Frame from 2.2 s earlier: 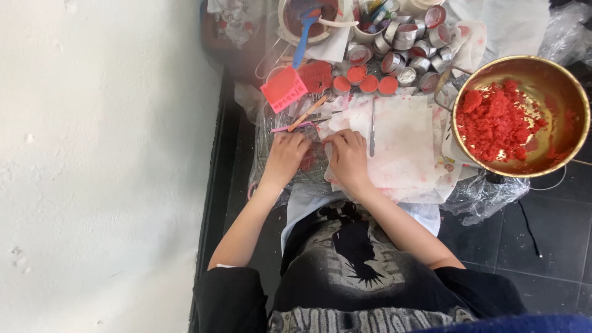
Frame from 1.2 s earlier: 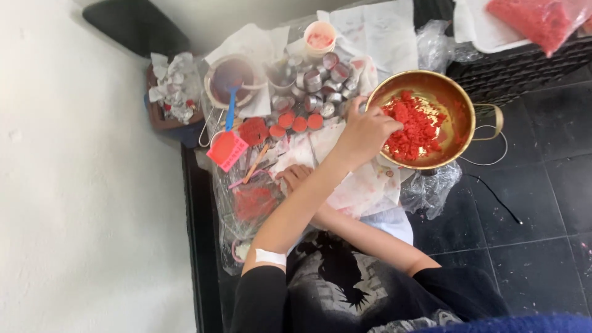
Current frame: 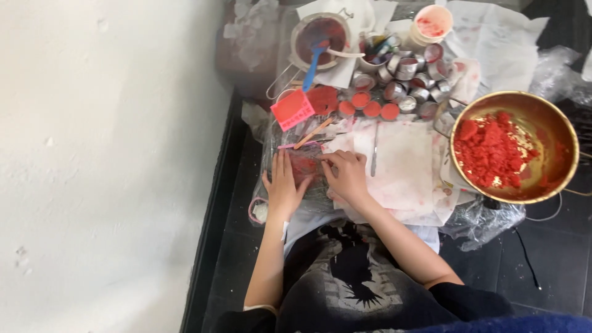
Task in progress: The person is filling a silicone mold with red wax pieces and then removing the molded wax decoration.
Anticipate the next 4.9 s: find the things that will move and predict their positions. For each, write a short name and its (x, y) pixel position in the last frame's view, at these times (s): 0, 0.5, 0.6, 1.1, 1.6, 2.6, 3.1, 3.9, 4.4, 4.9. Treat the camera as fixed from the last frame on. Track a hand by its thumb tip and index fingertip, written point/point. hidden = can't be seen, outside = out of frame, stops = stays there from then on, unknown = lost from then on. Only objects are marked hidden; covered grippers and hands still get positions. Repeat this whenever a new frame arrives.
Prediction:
thin metal pick tool: (317, 158) (299, 148) (298, 149) (298, 158) (299, 155) (304, 164) (304, 162) (310, 155) (322, 145) (322, 145)
left hand: (311, 179)/(285, 152) (305, 182)/(279, 152) (299, 178)/(269, 150) (300, 178)/(270, 147) (301, 175)/(285, 152) (303, 177)/(287, 152) (299, 171)/(298, 168) (300, 171)/(299, 168) (303, 171)/(301, 165) (310, 161)/(312, 158)
right hand: (325, 164)/(321, 159) (308, 153)/(304, 150) (306, 152)/(303, 148) (307, 159)/(303, 158) (308, 157)/(303, 154) (313, 165)/(308, 161) (314, 162)/(310, 159) (320, 158)/(314, 154) (329, 148)/(325, 143) (328, 149)/(324, 143)

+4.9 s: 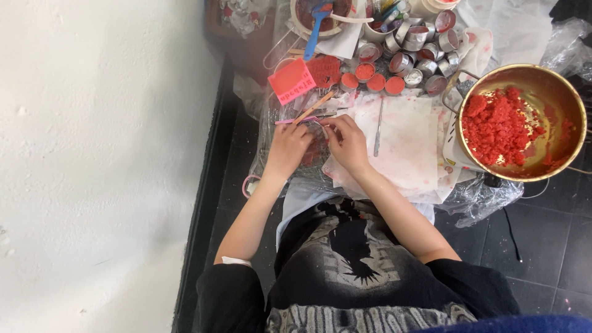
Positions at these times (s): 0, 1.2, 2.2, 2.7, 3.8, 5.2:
thin metal pick tool: (321, 124) (430, 144) (498, 187) (332, 141) (317, 145) (311, 143)
left hand: (308, 141)/(310, 138) (429, 143)/(430, 136) (472, 128)/(497, 119) (322, 183)/(293, 150) (312, 152)/(306, 143) (311, 155)/(308, 138)
right hand: (328, 129)/(323, 122) (433, 154)/(434, 144) (506, 199)/(503, 184) (341, 154)/(331, 149) (327, 149)/(323, 145) (324, 147)/(316, 143)

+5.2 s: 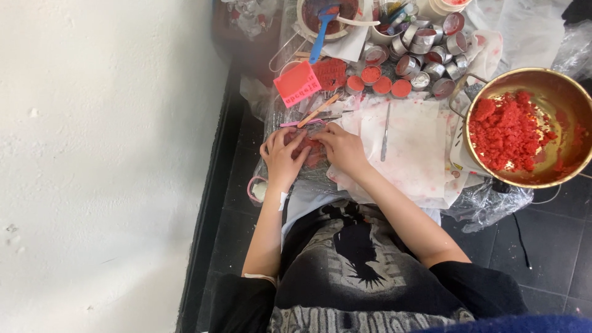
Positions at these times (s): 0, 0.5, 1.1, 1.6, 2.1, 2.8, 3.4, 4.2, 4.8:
thin metal pick tool: (308, 138) (309, 138) (307, 138) (307, 139) (306, 140) (308, 146) (309, 146) (310, 141) (372, 148)
left hand: (309, 150)/(305, 133) (308, 151)/(306, 134) (308, 150)/(305, 134) (308, 151)/(305, 134) (308, 152)/(305, 134) (307, 161)/(305, 137) (308, 162)/(305, 137) (307, 152)/(304, 150) (408, 133)/(410, 123)
right hand: (321, 141)/(314, 137) (321, 141)/(314, 137) (318, 141)/(311, 138) (318, 142)/(311, 139) (319, 141)/(312, 138) (321, 149)/(312, 145) (323, 148)/(313, 145) (321, 144)/(315, 140) (479, 191)/(480, 175)

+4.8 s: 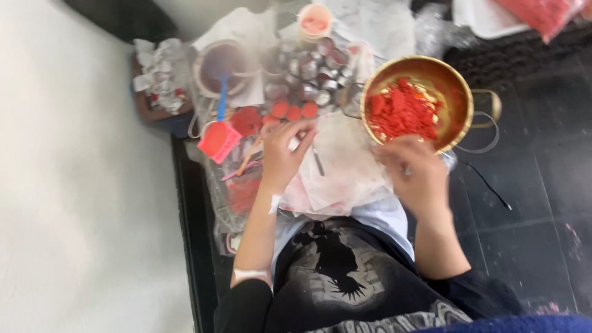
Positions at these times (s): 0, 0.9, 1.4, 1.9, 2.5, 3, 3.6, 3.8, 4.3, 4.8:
thin metal pick tool: (301, 156) (404, 125) (350, 146) (367, 160) (350, 159) (345, 154) (423, 113) (421, 122) (420, 139) (420, 147)
left hand: (316, 134)/(314, 126) (410, 97)/(400, 90) (330, 150)/(329, 141) (339, 117)/(334, 115) (311, 167)/(313, 154) (312, 178)/(308, 176) (326, 119)/(326, 108) (330, 113)/(329, 110) (342, 146)/(348, 138) (357, 172)/(357, 169)
right hand: (386, 159)/(378, 146) (414, 136)/(409, 124) (354, 152)/(354, 146) (368, 165)/(370, 158) (348, 162)/(347, 152) (348, 159)/(352, 159) (422, 121)/(428, 113) (420, 129)/(423, 120) (423, 140)/(423, 136) (425, 147)/(423, 144)

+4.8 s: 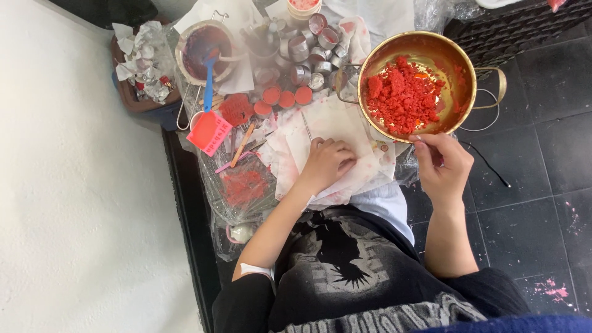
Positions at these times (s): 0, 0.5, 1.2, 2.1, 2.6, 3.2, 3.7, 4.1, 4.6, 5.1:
pink silicone mold with red wax: (209, 132) (209, 132) (209, 132) (209, 132) (209, 132) (209, 132) (209, 132) (210, 137) (290, 147) (306, 142)
thin metal pick tool: (414, 139) (412, 142) (360, 170) (352, 159) (355, 160) (319, 153) (291, 148) stops
flat metal craft knife: (307, 129) (307, 129) (307, 129) (284, 131) (284, 140) (283, 158) (251, 147) (251, 147) (251, 147) hidden
left hand: (352, 165)/(351, 162) (352, 161)/(349, 156) (338, 111)/(346, 99) (325, 173)/(322, 157) (323, 176)/(320, 170) (282, 170)/(280, 162) (208, 151)/(192, 152) (205, 149)/(205, 140) (280, 153)/(275, 143) (289, 165)/(295, 146)
right hand: (420, 139)/(418, 135) (416, 143)/(415, 140) (361, 170)/(359, 162) (354, 163)/(358, 163) (360, 169)/(363, 162) (355, 147)/(356, 136) (305, 155)/(298, 144) (305, 159)/(298, 149) (314, 147)/(310, 136) (304, 168)/(301, 164)

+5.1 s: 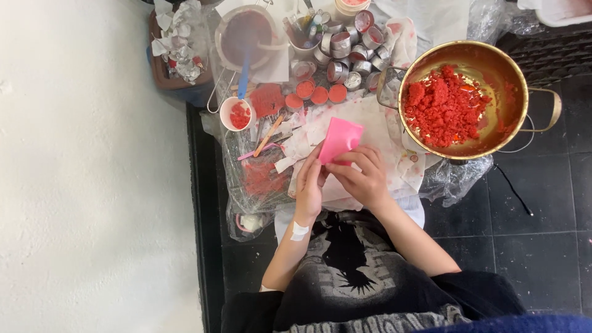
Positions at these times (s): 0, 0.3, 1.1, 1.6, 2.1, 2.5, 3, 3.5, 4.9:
pink silicone mold with red wax: (339, 142) (340, 141) (340, 145) (343, 146) (347, 146) (343, 151) (343, 151) (322, 146) (327, 146)
left hand: (315, 162)/(323, 143) (328, 164)/(332, 142) (341, 168)/(339, 145) (339, 165)/(338, 147) (340, 166)/(336, 152) (334, 162)/(337, 149) (322, 160)/(315, 139) (320, 161)/(309, 148) (327, 166)/(324, 150)
right hand: (332, 168)/(331, 163) (336, 167)/(343, 151) (351, 158)/(347, 156) (349, 159)/(343, 158) (343, 164)/(342, 161) (350, 159)/(346, 158) (368, 155)/(364, 156) (348, 162)/(341, 156) (340, 160)/(339, 151)

